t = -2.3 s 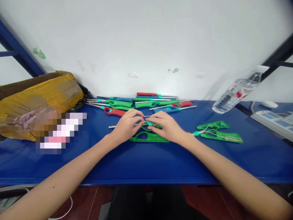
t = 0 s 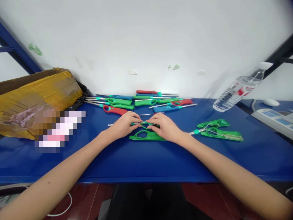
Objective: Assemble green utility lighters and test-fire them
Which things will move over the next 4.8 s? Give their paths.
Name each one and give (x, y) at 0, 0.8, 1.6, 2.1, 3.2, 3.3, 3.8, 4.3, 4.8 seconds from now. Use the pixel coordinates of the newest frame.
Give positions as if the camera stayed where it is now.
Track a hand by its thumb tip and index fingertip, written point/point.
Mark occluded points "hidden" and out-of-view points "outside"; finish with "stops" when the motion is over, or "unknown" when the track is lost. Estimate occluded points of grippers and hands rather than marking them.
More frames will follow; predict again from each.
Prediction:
left hand: (142, 126)/(144, 124) (140, 124)/(143, 123) (146, 121)/(146, 124) (146, 121)/(147, 123) (143, 128)/(144, 124) (143, 128)/(144, 124) (143, 128)/(145, 125) (143, 128)/(146, 122) (150, 127)/(151, 121)
right hand: (148, 127)/(144, 124) (158, 118)/(154, 115) (155, 123)/(152, 120) (155, 124)/(152, 121) (149, 126)/(147, 123) (148, 126)/(146, 123) (148, 126)/(145, 125) (152, 124)/(146, 123) (156, 122)/(152, 119)

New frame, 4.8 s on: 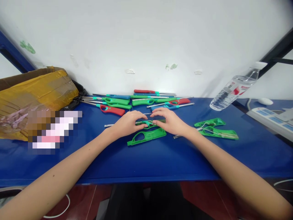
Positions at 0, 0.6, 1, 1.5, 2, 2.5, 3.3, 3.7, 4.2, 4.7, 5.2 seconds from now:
left hand: (147, 127)/(148, 121) (146, 125)/(149, 123) (146, 126)/(148, 125) (145, 124)/(148, 121) (146, 125)/(149, 122) (145, 125)/(148, 121) (144, 126)/(148, 122) (145, 126)/(149, 123) (145, 126)/(149, 122) (143, 123)/(148, 118) (144, 122)/(147, 117)
right hand: (153, 122)/(149, 118) (155, 125)/(153, 125) (154, 124)/(153, 126) (152, 125)/(150, 127) (154, 123)/(150, 124) (153, 123)/(151, 125) (153, 123)/(151, 125) (153, 123)/(151, 124) (153, 123)/(151, 124) (151, 126)/(147, 127) (150, 124)/(147, 125)

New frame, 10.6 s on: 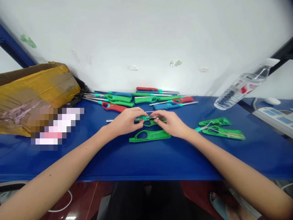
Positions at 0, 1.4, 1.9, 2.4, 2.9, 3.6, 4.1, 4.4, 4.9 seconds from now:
right hand: (155, 120)/(150, 117) (154, 121)/(155, 121) (154, 122)/(153, 122) (154, 122)/(153, 122) (154, 121)/(152, 118) (155, 120)/(152, 121) (156, 120)/(151, 116) (154, 120)/(148, 118) (154, 120)/(148, 120)

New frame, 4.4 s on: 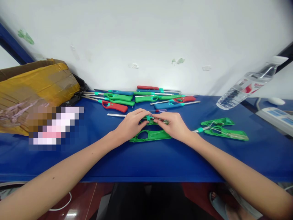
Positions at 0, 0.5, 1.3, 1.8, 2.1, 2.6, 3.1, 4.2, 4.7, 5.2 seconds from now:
left hand: (148, 120)/(151, 116) (148, 121)/(153, 117) (149, 120)/(151, 118) (149, 121)/(152, 120) (149, 121)/(150, 120) (150, 123)/(152, 122) (151, 125)/(151, 124) (141, 120)/(144, 121) stops

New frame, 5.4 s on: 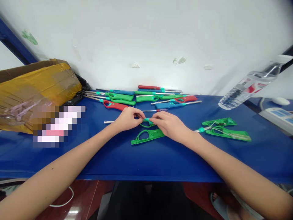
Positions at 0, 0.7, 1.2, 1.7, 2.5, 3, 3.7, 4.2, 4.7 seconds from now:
left hand: (141, 119)/(145, 120) (142, 120)/(145, 120) (143, 121)/(146, 120) (142, 120)/(144, 121) (142, 123)/(143, 124) (143, 124)/(145, 123) (143, 121)/(143, 122) (139, 125)/(142, 124) (140, 123)/(142, 124)

